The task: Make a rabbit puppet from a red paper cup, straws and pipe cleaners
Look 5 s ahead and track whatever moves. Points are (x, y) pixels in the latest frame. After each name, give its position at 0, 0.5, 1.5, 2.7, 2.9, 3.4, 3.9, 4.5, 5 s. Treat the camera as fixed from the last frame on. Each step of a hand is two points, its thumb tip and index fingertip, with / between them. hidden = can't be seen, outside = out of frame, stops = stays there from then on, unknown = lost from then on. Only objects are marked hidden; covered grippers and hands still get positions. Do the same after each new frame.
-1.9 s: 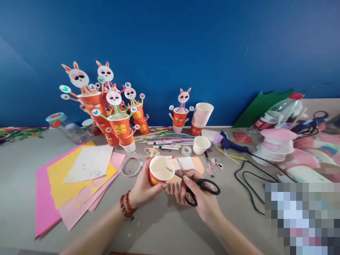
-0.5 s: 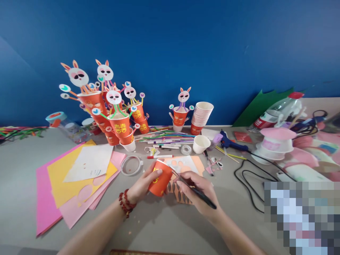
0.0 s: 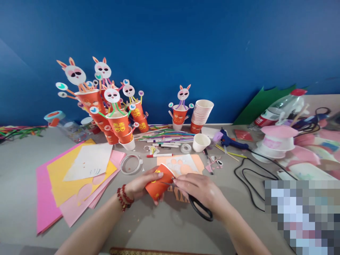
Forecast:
black-handled scissors: (192, 198) (195, 197) (198, 183) (189, 186) (188, 187) (191, 183) (205, 181) (193, 189) (198, 185)
left hand: (163, 174)/(169, 176) (166, 177)/(167, 162) (158, 168)/(162, 156) (168, 185)/(160, 163) (166, 187)/(158, 167) (167, 188)/(158, 167) (161, 175)/(167, 165) (161, 179)/(170, 171) (164, 183)/(164, 160)
right hand: (179, 183)/(173, 188) (180, 185)/(172, 185) (188, 176)/(184, 182) (183, 177)/(181, 185) (181, 177)/(180, 185) (183, 177)/(178, 182) (198, 174)/(192, 176) (182, 184)/(178, 190) (189, 177)/(183, 165)

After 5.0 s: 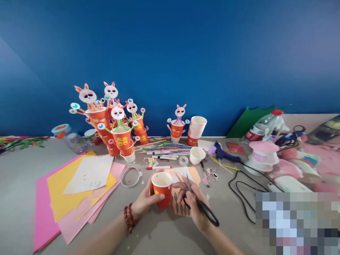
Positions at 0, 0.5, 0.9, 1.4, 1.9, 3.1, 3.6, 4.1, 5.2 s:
red paper cup: (163, 190) (157, 183) (156, 180) (145, 166) (132, 168) (144, 180) (144, 182) (142, 179) (137, 175)
black-handled scissors: (194, 198) (190, 199) (208, 183) (219, 197) (226, 209) (219, 205) hidden hidden (220, 203)
left hand: (164, 196)/(163, 173) (163, 193)/(153, 172) (164, 190)/(154, 171) (149, 167)/(143, 157) (137, 170)/(131, 159) (146, 188)/(141, 172) (147, 189)/(142, 173) (145, 186)/(138, 169) (127, 142)/(111, 137)
right hand: (186, 190)/(180, 178) (180, 192)/(175, 180) (195, 175)/(190, 168) (226, 197)/(214, 183) (234, 204)/(222, 189) (217, 208)/(216, 194) unknown

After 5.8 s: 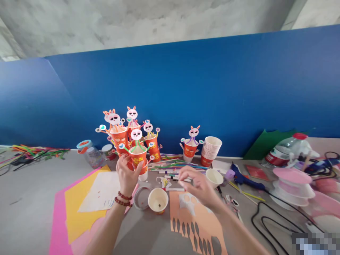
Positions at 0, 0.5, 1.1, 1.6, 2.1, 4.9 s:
right hand: (181, 181)/(183, 186) (227, 198)/(226, 201) (192, 213)/(192, 216) (188, 221)/(183, 226) (187, 228)/(182, 236) (208, 210)/(201, 206)

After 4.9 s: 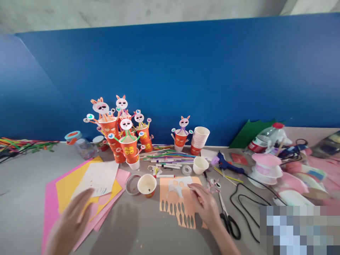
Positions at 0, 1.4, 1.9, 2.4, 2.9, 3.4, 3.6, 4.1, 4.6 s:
pale blue straw: hidden hidden hidden (176, 172) (179, 218) (175, 213) (175, 214) (176, 215) (171, 211)
left hand: (90, 209)/(95, 196) (174, 234)/(176, 213) (173, 236)/(176, 212) (172, 232)/(177, 214) (166, 197)/(169, 200) (158, 195)/(159, 199) (159, 197)/(160, 199) (160, 200)/(162, 204) (159, 198)/(161, 199)
right hand: (194, 191)/(188, 188) (157, 160)/(157, 156) (157, 159)/(157, 156) (171, 167)/(169, 168) (173, 205)/(173, 207) (172, 207)/(168, 204) (173, 207)/(169, 205) (174, 210)/(170, 209) (171, 210)/(169, 211)

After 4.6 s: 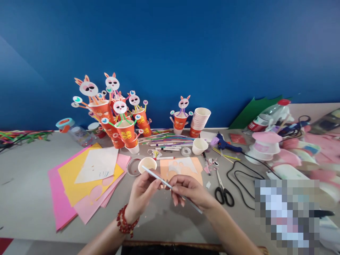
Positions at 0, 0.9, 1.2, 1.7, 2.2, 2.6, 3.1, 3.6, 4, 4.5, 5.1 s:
pale blue straw: (172, 188) (157, 186) (155, 184) (154, 191) (156, 184) (154, 181) (150, 190) (158, 190) (161, 192) (168, 183) (170, 177)
left hand: (160, 178)/(162, 179) (143, 168)/(149, 173) (140, 165)/(146, 168) (141, 158)/(143, 167) (144, 159)/(148, 162) (139, 162)/(143, 168) (137, 165)/(142, 169) (151, 164)/(157, 167) (161, 170)/(165, 172) (170, 174)/(174, 178) (171, 177)/(176, 174)
right hand: (172, 187)/(170, 189) (173, 199)/(179, 211) (173, 201)/(179, 213) (166, 203)/(170, 216) (170, 198)/(173, 216) (175, 195)/(178, 208) (167, 207)/(171, 219) (164, 202)/(166, 208) (163, 202)/(168, 207) (169, 194)/(174, 198) (170, 188)/(174, 194)

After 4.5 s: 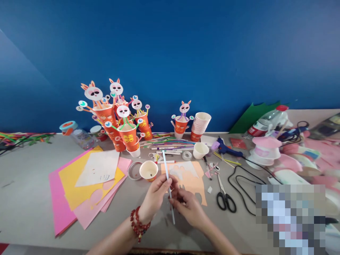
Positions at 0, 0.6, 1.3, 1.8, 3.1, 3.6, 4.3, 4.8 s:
pale blue straw: (169, 187) (171, 182) (171, 177) (165, 176) (160, 179) (161, 179) (139, 178) (157, 195)
left hand: (172, 178)/(176, 182) (173, 181)/(177, 178) (172, 184)/(175, 177) (167, 180)/(170, 178) (155, 162)/(160, 164) (157, 156)/(160, 159) (133, 155)/(135, 154) (165, 173)/(168, 176)
right hand: (170, 198)/(175, 203) (171, 193)/(176, 198) (172, 187)/(177, 194) (170, 196)/(174, 201) (167, 201)/(170, 206) (167, 199)/(171, 205) (179, 205)/(183, 213) (180, 148)/(182, 146)

